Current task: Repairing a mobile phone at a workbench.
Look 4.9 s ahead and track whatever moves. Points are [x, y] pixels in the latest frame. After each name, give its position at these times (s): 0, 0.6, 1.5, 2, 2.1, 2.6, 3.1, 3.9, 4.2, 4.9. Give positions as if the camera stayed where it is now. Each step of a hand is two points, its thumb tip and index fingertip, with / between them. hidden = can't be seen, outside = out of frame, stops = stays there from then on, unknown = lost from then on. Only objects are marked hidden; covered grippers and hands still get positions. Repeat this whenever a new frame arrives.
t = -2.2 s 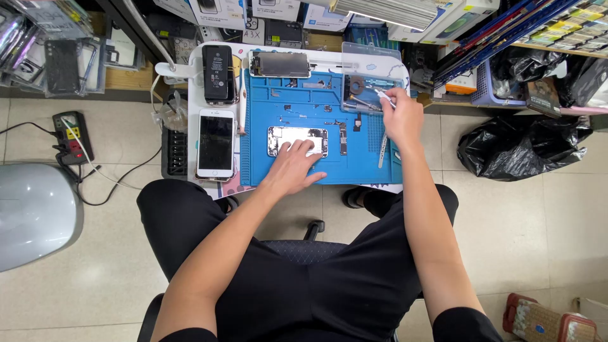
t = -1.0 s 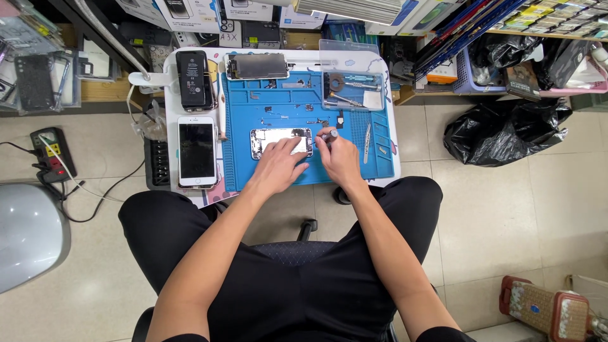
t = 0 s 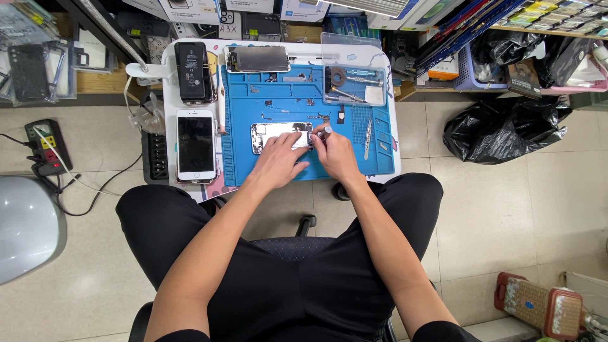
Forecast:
silver precision screwdriver: [323, 134] [321, 134] [316, 139] [315, 143] [315, 143] [315, 137] stops
right hand: [315, 135]/[313, 135] [313, 138]/[313, 136] [311, 143]/[314, 137] [304, 140]/[312, 140] [304, 137]/[315, 140] [311, 131]/[318, 133] stops

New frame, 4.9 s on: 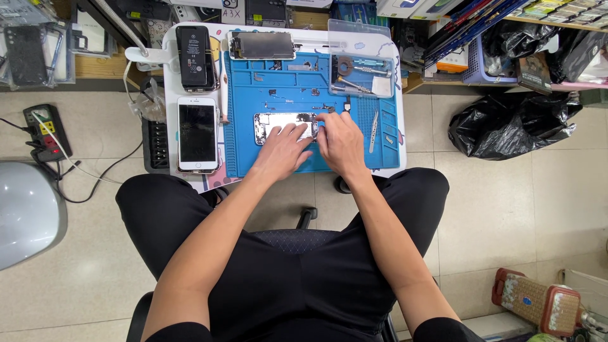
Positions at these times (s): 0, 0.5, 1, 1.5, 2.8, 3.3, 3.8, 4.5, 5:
silver precision screwdriver: [319, 126] [318, 127] [319, 127] [323, 130] [333, 129] [360, 104] [369, 79] [365, 88] [368, 84]
right hand: [320, 124]/[316, 119] [321, 124]/[317, 120] [319, 125]/[314, 120] [320, 128]/[322, 116] [324, 135]/[328, 119] [346, 103]/[355, 96] [367, 85]/[368, 77] [371, 104]/[371, 97] [374, 132]/[372, 125]

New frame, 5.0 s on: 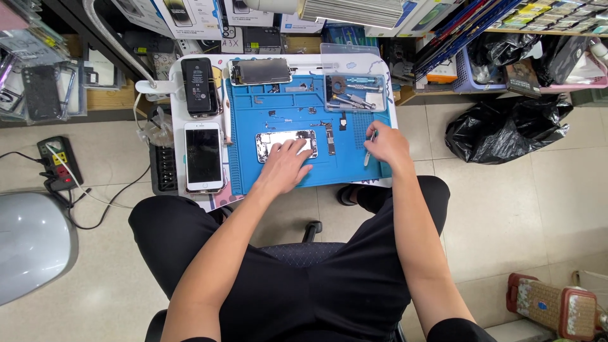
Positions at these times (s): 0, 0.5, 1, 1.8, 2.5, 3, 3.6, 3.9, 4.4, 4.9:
metal tweezers: [370, 148] [348, 147] [342, 147] [329, 148] [327, 148] [326, 148] [328, 147] [337, 143] [343, 142] [343, 141]
left hand: [309, 166]/[309, 154] [309, 166]/[309, 154] [309, 165]/[308, 152] [307, 165]/[307, 152] [307, 165]/[306, 152] [307, 164]/[306, 153] [306, 163]/[307, 152] [306, 159]/[309, 151] [309, 150]/[312, 149] [309, 151]/[312, 150]
right hand: [370, 144]/[369, 139] [345, 156]/[349, 136] [327, 153]/[325, 151] [318, 152]/[319, 151] [318, 154]/[319, 152] [318, 152]/[318, 152] [319, 151]/[318, 150] [323, 147]/[322, 146] stops

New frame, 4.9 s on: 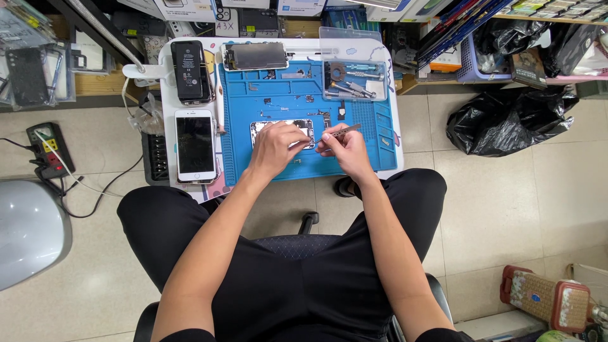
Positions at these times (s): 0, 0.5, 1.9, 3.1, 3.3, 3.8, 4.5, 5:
metal tweezers: [340, 132] [344, 136] [305, 150] [277, 166] [277, 166] [294, 157] [360, 134] [355, 135]
left hand: [306, 141]/[309, 140] [303, 134]/[305, 135] [267, 144]/[270, 135] [265, 146]/[264, 140] [265, 145]/[264, 140] [266, 146]/[265, 139] [304, 154]/[302, 148] [305, 158]/[304, 144]
right hand: [325, 135]/[323, 134] [325, 134]/[327, 132] [291, 150]/[289, 148] [272, 170]/[272, 167] [272, 170]/[272, 166] [288, 151]/[284, 148] [361, 137]/[359, 130] [356, 144]/[354, 141]

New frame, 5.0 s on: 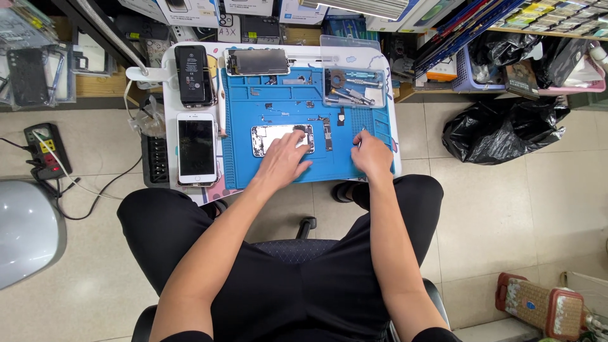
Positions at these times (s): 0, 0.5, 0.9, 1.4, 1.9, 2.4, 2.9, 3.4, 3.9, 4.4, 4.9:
silver precision screwdriver: [359, 97] [359, 97] [359, 91] [355, 118] [334, 139] [326, 139] [323, 140] [323, 141] [321, 138] [316, 135] [313, 136]
right hand: [358, 149]/[356, 146] [365, 98]/[366, 93] [362, 96]/[365, 93] [351, 121]/[352, 116] [324, 145]/[325, 139] [314, 143]/[315, 142] [314, 145]/[315, 143] [312, 146]/[313, 143] [314, 146]/[318, 126] [317, 133]/[314, 132] [315, 136]/[310, 133]

